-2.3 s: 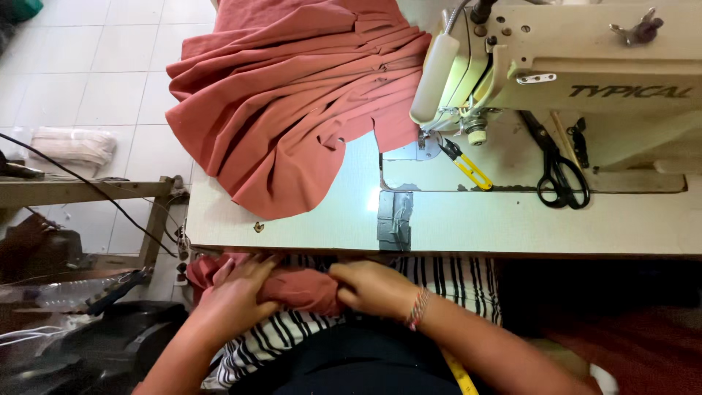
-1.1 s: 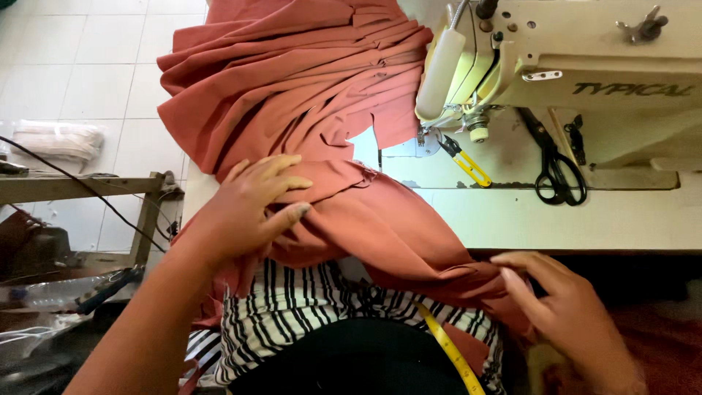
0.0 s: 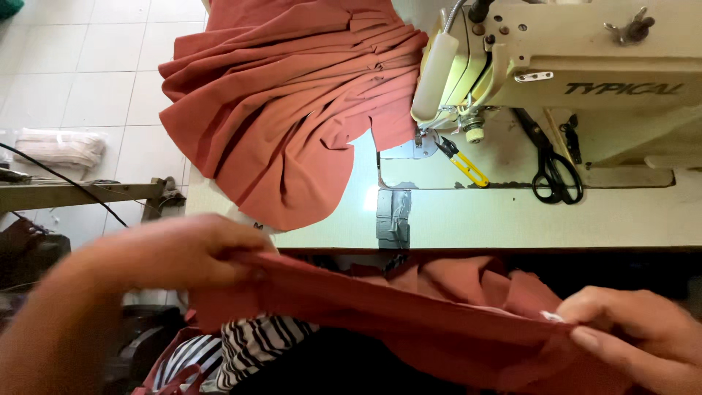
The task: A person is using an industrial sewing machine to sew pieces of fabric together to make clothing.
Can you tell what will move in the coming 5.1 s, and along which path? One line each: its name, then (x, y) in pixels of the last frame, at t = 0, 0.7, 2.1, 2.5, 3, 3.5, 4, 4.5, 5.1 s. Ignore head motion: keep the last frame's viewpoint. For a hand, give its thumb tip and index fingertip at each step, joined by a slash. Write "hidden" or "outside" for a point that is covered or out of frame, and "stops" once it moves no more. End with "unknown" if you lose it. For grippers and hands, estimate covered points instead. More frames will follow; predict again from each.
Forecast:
coral fabric garment piece: (395, 307) (364, 230) (293, 257) (378, 286) (376, 288) (374, 290) (375, 285) (382, 272) (381, 258)
left hand: (258, 277)/(261, 283) (333, 120)/(342, 122) unknown
right hand: (575, 336)/(547, 340) (491, 282)/(485, 279) outside outside outside outside outside outside (447, 390)/(445, 393)

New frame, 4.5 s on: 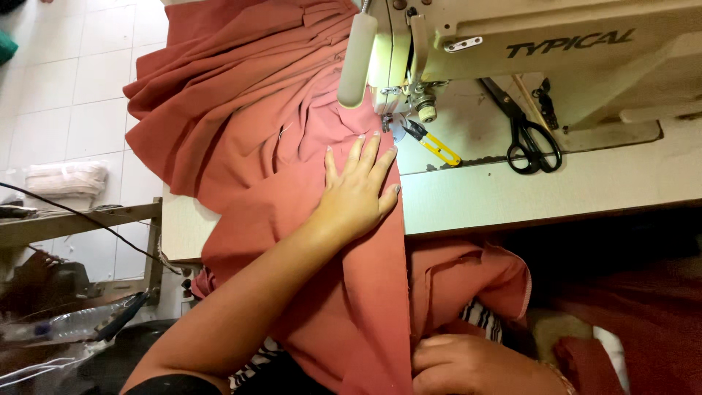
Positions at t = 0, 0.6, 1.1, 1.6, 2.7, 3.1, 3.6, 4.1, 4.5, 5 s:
coral fabric garment piece: (349, 269) (348, 255) (344, 245) (341, 240) (329, 217) (310, 207) (304, 204) (316, 209) (321, 201) (322, 195)
left hand: (396, 189)/(393, 151) (393, 174)/(390, 141) (389, 170)/(381, 159) (387, 182)/(387, 150) (304, 186)/(307, 151) (380, 240)/(383, 205) (376, 210)/(381, 177) (373, 173)/(377, 144) (347, 199)/(345, 164) (328, 188)/(338, 162)
right hand: outside (413, 381)/(415, 384) (402, 364)/(415, 362) (402, 333)/(414, 336) (410, 295)/(422, 303) (401, 294)/(416, 303) (399, 262)/(406, 271) (398, 255)/(399, 263) (411, 265)/(417, 272) (391, 289)/(409, 294)

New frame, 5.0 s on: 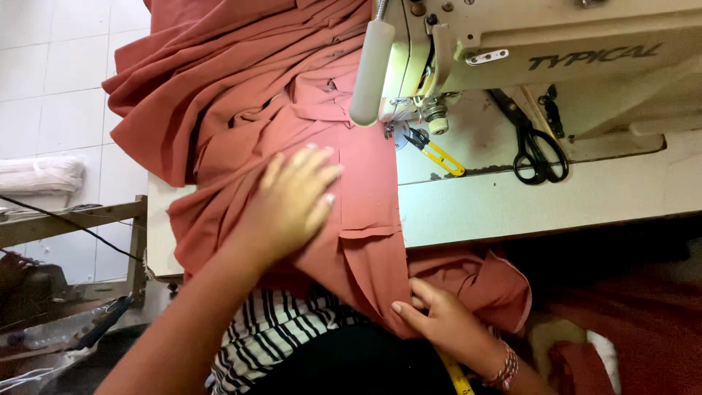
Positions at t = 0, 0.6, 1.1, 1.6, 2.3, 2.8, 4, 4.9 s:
coral fabric garment piece: (324, 208) (312, 203) (311, 204) (317, 204) (317, 202) (317, 201) (320, 248) (242, 324)
left hand: (331, 203)/(341, 175) (381, 247)/(392, 221) (380, 207)/(391, 181) (377, 177)/(388, 153) (371, 167)/(383, 148) (373, 167)/(384, 152) (349, 311)/(382, 302) outside
right hand: (395, 306)/(414, 312) (397, 311)/(411, 318) (413, 296)/(411, 291) (428, 280)/(424, 271) (423, 272)/(416, 266) (428, 268)/(438, 280) outside (327, 338)/(307, 326)

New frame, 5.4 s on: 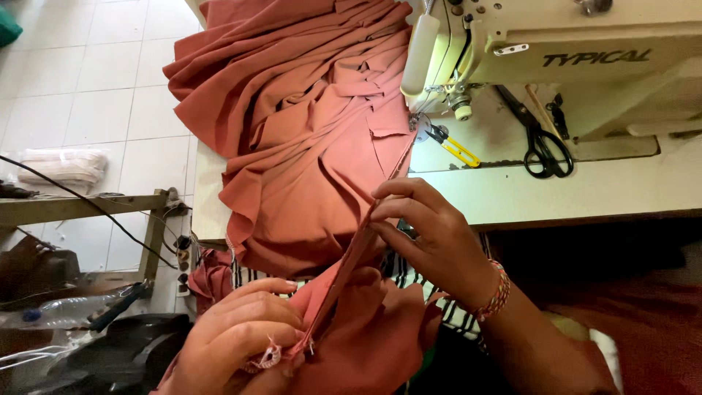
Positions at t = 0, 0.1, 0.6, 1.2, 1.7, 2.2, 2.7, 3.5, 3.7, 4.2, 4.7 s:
coral fabric garment piece: (318, 225) (319, 224) (323, 224) (325, 224) (339, 209) (341, 191) (336, 181) (317, 176) (319, 172) (317, 161) (315, 155)
left hand: (302, 354)/(292, 342) (304, 355)/(295, 342) (313, 359)/(308, 343) (310, 369)/(319, 350) (354, 312)/(383, 295) (288, 158)/(290, 128) (304, 139)/(318, 108) (403, 195)/(414, 160) (403, 180)/(410, 137) (396, 144)/(398, 104) (389, 129)/(393, 94)
right hand: (377, 223)/(373, 217) (376, 224)/(370, 216) (376, 228)/(372, 224) (390, 231)/(391, 227) (440, 276)/(424, 270) (438, 285)/(424, 280) (426, 281)/(413, 278) (432, 244)/(425, 237) (430, 226)/(424, 219) (422, 178)/(416, 175) (420, 169)/(415, 163)

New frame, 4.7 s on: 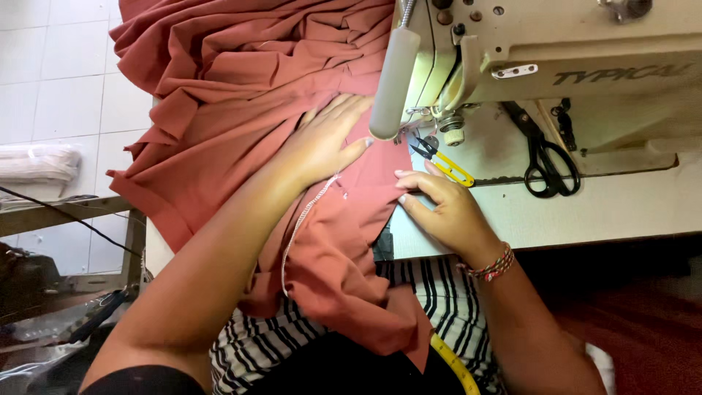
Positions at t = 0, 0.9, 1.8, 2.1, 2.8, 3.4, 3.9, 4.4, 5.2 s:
coral fabric garment piece: (280, 181) (296, 206) (288, 184) (284, 189) (288, 186) (284, 174) (284, 158) (282, 155) (289, 156)
left hand: (367, 146)/(372, 104) (289, 234)/(281, 195) (357, 252)/(368, 232) (350, 256)/(360, 235) (386, 262)/(396, 237) (380, 215)/(391, 193) (373, 174)/(384, 154) (383, 171)/(391, 162) (386, 210)/(394, 187)
right hand: (403, 197)/(397, 190) (433, 314)/(425, 309) (410, 242)/(412, 240) (455, 304)/(454, 305) (399, 303)/(395, 296) (408, 265)/(396, 243) (413, 221)/(400, 199) (409, 228)/(399, 208) (420, 195)/(406, 180)

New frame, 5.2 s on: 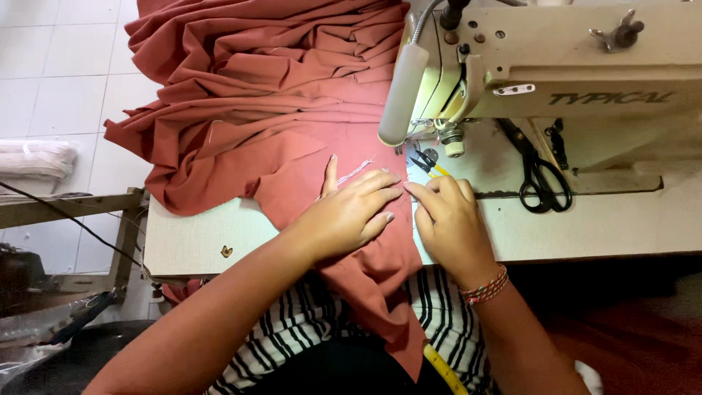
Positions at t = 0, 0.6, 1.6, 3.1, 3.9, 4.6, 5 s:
coral fabric garment piece: (296, 159) (294, 164) (293, 157) (293, 192) (301, 208) (288, 215) (263, 230)
left hand: (388, 216)/(396, 194) (383, 195)/(394, 179) (384, 204)/(377, 193) (277, 306)/(278, 303) (256, 205)/(237, 167) outside/(386, 320) outside/(344, 342)
right hand: (421, 202)/(408, 188) (420, 187)/(406, 172) (411, 183)/(406, 176) (395, 280)/(404, 302) (404, 330)/(397, 319) (380, 356)/(375, 360) outside/(297, 386)

